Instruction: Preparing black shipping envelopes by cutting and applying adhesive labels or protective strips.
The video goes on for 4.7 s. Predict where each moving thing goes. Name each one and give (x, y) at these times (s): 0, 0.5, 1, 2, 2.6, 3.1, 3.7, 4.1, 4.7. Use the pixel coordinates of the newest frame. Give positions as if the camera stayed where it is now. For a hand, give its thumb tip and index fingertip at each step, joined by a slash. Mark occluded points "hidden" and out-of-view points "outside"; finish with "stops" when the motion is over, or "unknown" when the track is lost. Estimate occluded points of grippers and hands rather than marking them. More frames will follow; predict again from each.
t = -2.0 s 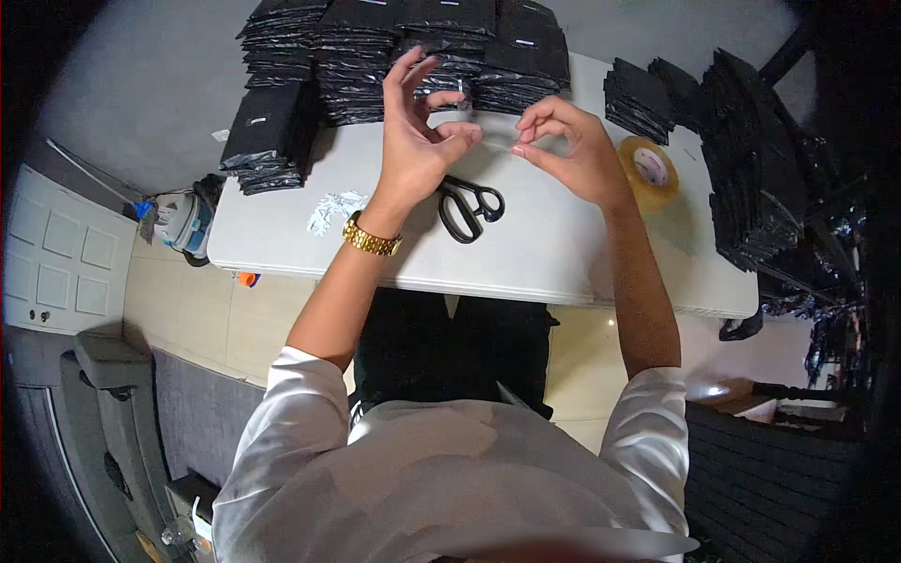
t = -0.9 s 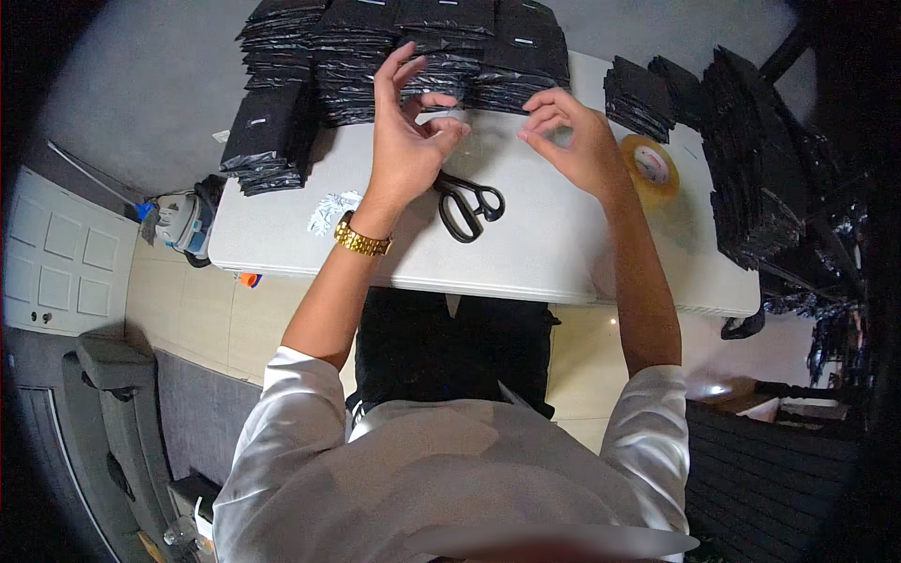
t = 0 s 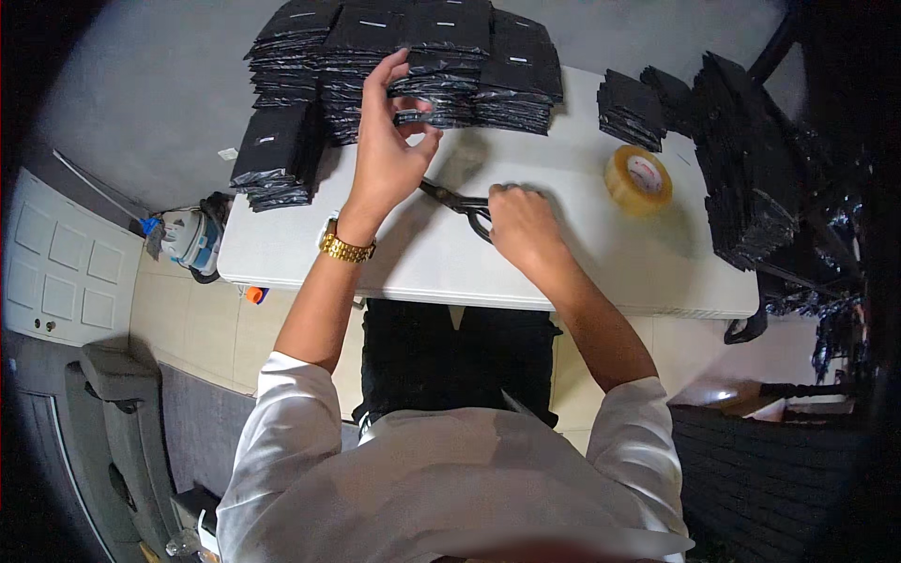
black metal scissors: (459, 203) (492, 223) (493, 249) (463, 204) (461, 191) (449, 190) stops
small piece of clear tape: hidden hidden hidden hidden hidden (394, 133) (474, 167) (601, 194) (722, 280)
left hand: (438, 132)/(403, 55) (439, 125)/(407, 50) (443, 119)/(413, 44) (448, 126)/(407, 56) (436, 112)/(397, 49) (396, 132)/(347, 78) (466, 172)/(411, 93) (595, 205)/(554, 109) (724, 269)/(742, 200)
right hand: (499, 224)/(502, 206) (522, 245)/(527, 233) (498, 287)/(485, 296) (458, 231)/(445, 246) (456, 218)/(451, 244) (456, 223)/(490, 210) (492, 223)/(503, 196) (594, 217)/(608, 199) (718, 286)/(721, 287)

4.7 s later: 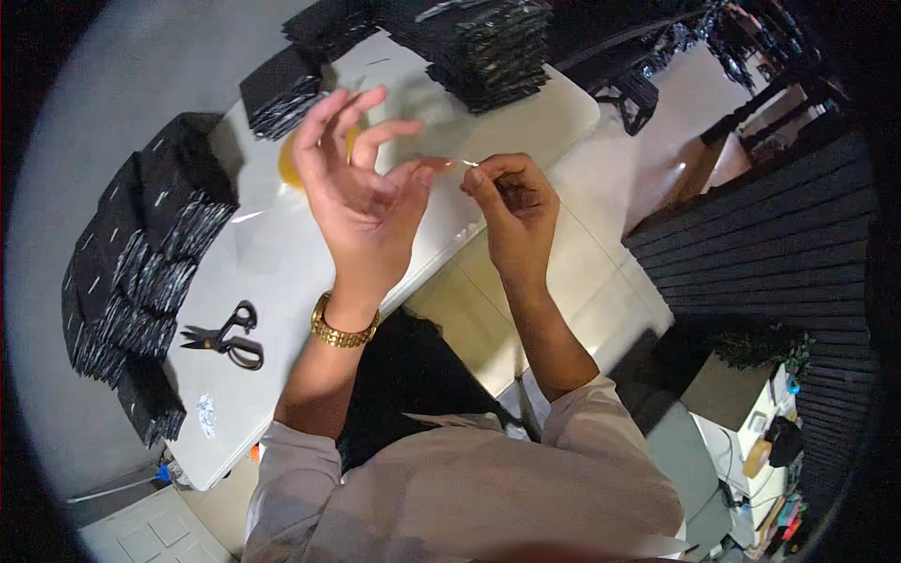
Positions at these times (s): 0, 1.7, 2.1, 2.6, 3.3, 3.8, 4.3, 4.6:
small piece of clear tape: (463, 163) (532, 167) hidden hidden hidden hidden hidden hidden
left hand: (425, 170)/(338, 90) (517, 147)/(499, 76) (524, 157)/(498, 78) (538, 163)/(513, 79) (516, 143)/(502, 71) (530, 150)/(517, 76) (540, 162)/(528, 90) (545, 169)/(533, 94)
right hand: (464, 175)/(472, 170) (535, 165)/(545, 166) (562, 167)/(572, 168) (547, 161)/(546, 157) (553, 155)/(550, 157) (552, 163)/(570, 164) (560, 137)/(562, 121) (557, 142)/(554, 138)

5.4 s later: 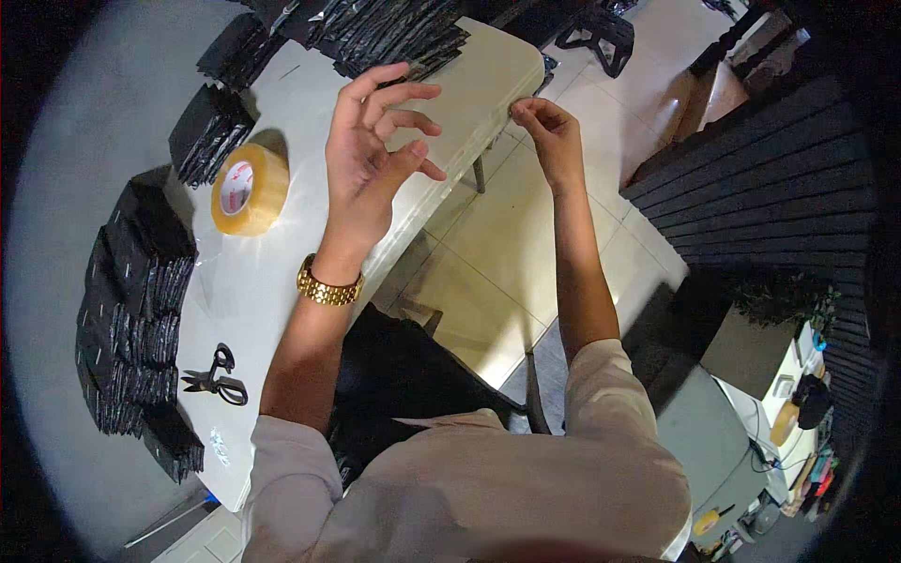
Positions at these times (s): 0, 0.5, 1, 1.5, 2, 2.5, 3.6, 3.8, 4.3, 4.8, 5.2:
small piece of clear tape: (510, 111) (509, 111) (539, 119) (521, 108) (513, 113) (508, 120) hidden hidden hidden hidden hidden
small piece of clear tape: hidden hidden hidden hidden hidden hidden (506, 77) (503, 88) (531, 103) (518, 100) (516, 101)
left hand: (430, 143)/(403, 67) (435, 143)/(418, 64) (415, 152)/(402, 68) (519, 108)/(472, 21) (505, 90)/(502, 8) (503, 87)/(518, 13) (452, 96)/(490, 63) (463, 96)/(502, 72) (440, 53)/(461, 36) (443, 76)/(463, 69) (450, 76)/(470, 69)
right hand: (514, 109)/(512, 107) (510, 110)/(522, 107) (542, 114)/(559, 101) (524, 113)/(544, 89) (517, 111)/(518, 108) (510, 112)/(515, 113) (518, 77)/(517, 59) (513, 84)/(510, 76) (547, 100)/(543, 94) (522, 97)/(521, 94) (518, 97)/(524, 97)

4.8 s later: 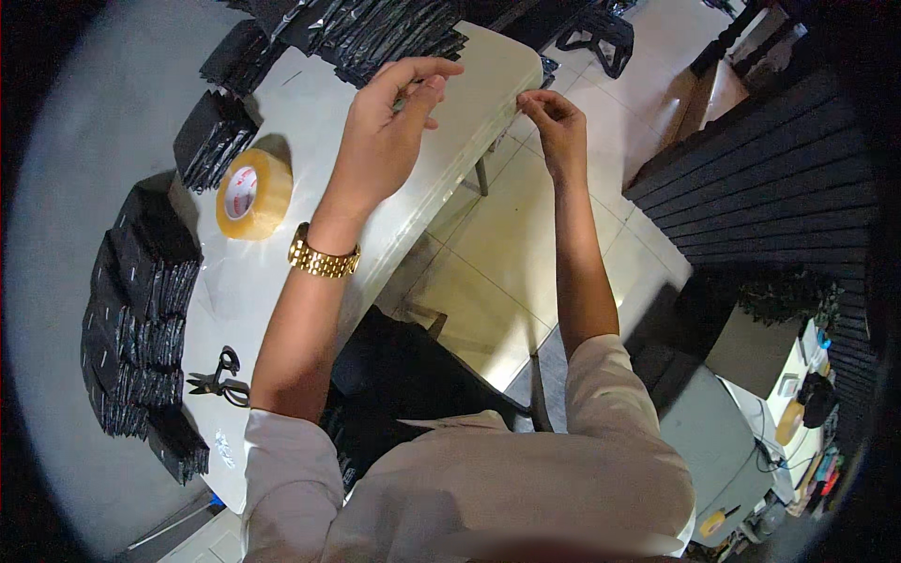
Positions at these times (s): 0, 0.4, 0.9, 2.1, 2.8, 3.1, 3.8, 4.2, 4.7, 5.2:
roll of clear yellowish packing tape: (253, 194) (253, 194) (253, 194) (253, 194) (253, 194) (253, 194) (268, 168) (293, 150) (200, 281) (200, 281)
left hand: (439, 81)/(459, 73) (446, 81)/(466, 73) (431, 88)/(454, 79) (202, 332)/(209, 348) (220, 360)/(202, 357) (186, 371)/(182, 371) (176, 422)/(171, 418) (171, 443)/(167, 443) (180, 426)/(176, 424) (171, 448)/(163, 434)
right hand: (520, 99)/(519, 97) (516, 100)/(522, 100) (511, 107)/(529, 110) (231, 290)/(226, 270) (205, 312)/(208, 278) (198, 296)/(217, 248) (278, 195)/(254, 184) (290, 180)/(264, 163) (174, 441)/(158, 424) (171, 431)/(168, 422)

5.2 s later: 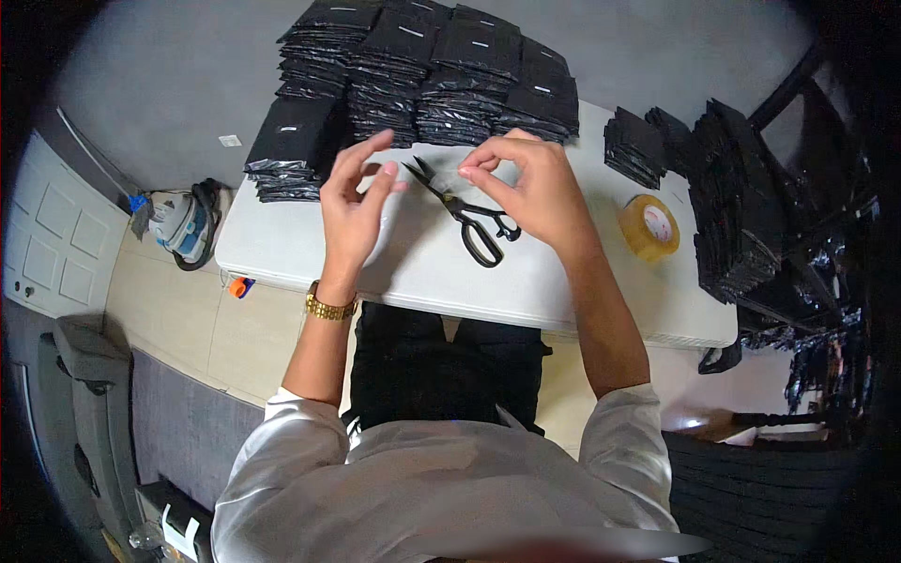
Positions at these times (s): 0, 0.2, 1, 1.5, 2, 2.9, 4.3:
black metal scissors: (460, 211) (460, 211) (460, 211) (481, 218) (462, 278) (450, 243) (443, 229)
left hand: (385, 158)/(390, 140) (442, 177)/(441, 163) (427, 146)/(425, 144) (440, 140)/(437, 138) (436, 127)/(438, 129) (434, 156)/(439, 156) (428, 159)/(435, 162)
right hand: (466, 174)/(470, 166) (467, 174)/(470, 163) (491, 241)/(498, 216) (517, 245)/(517, 237) (462, 327)/(456, 315) (439, 283)/(433, 278) (430, 262)/(424, 273)

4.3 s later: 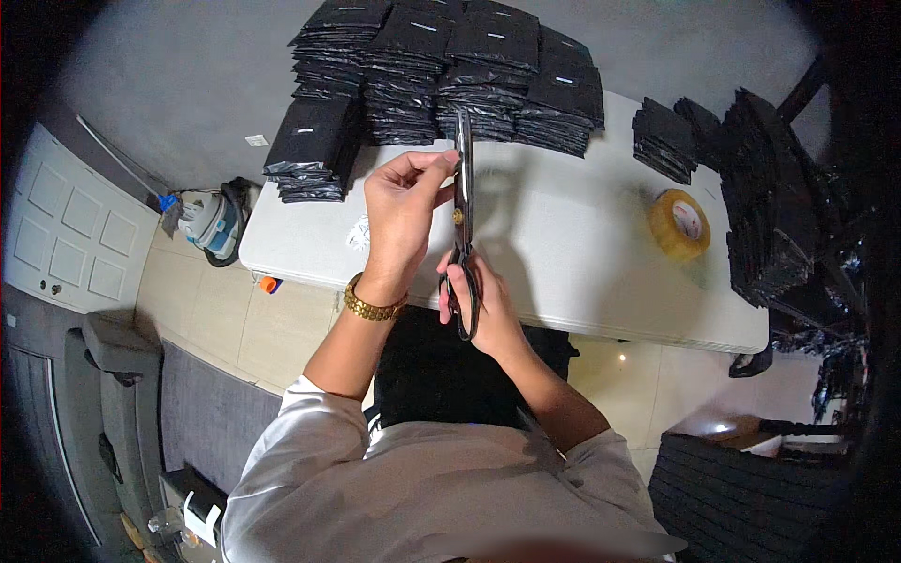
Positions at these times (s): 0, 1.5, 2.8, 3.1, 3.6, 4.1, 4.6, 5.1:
black metal scissors: (462, 229) (467, 226) (476, 233) (470, 251) (492, 265) (511, 234) (515, 225) (515, 225)
small piece of clear tape: hidden (447, 116) (473, 123) (465, 105) (463, 103) (454, 85) (460, 97) (406, 75)
left hand: (443, 157)/(450, 160) (453, 141)/(441, 109) (468, 161)/(469, 119) (463, 135)/(459, 99) (454, 155)/(458, 103) (456, 140)/(455, 81) (458, 157)/(457, 95) (429, 130)/(402, 74)
right hand: (447, 264)/(442, 274) (451, 267)/(446, 269) (474, 270)/(460, 281) (472, 289)/(450, 293) (482, 305)/(469, 299) (525, 268)/(547, 243) (506, 185)/(514, 143) (493, 158)/(507, 152)

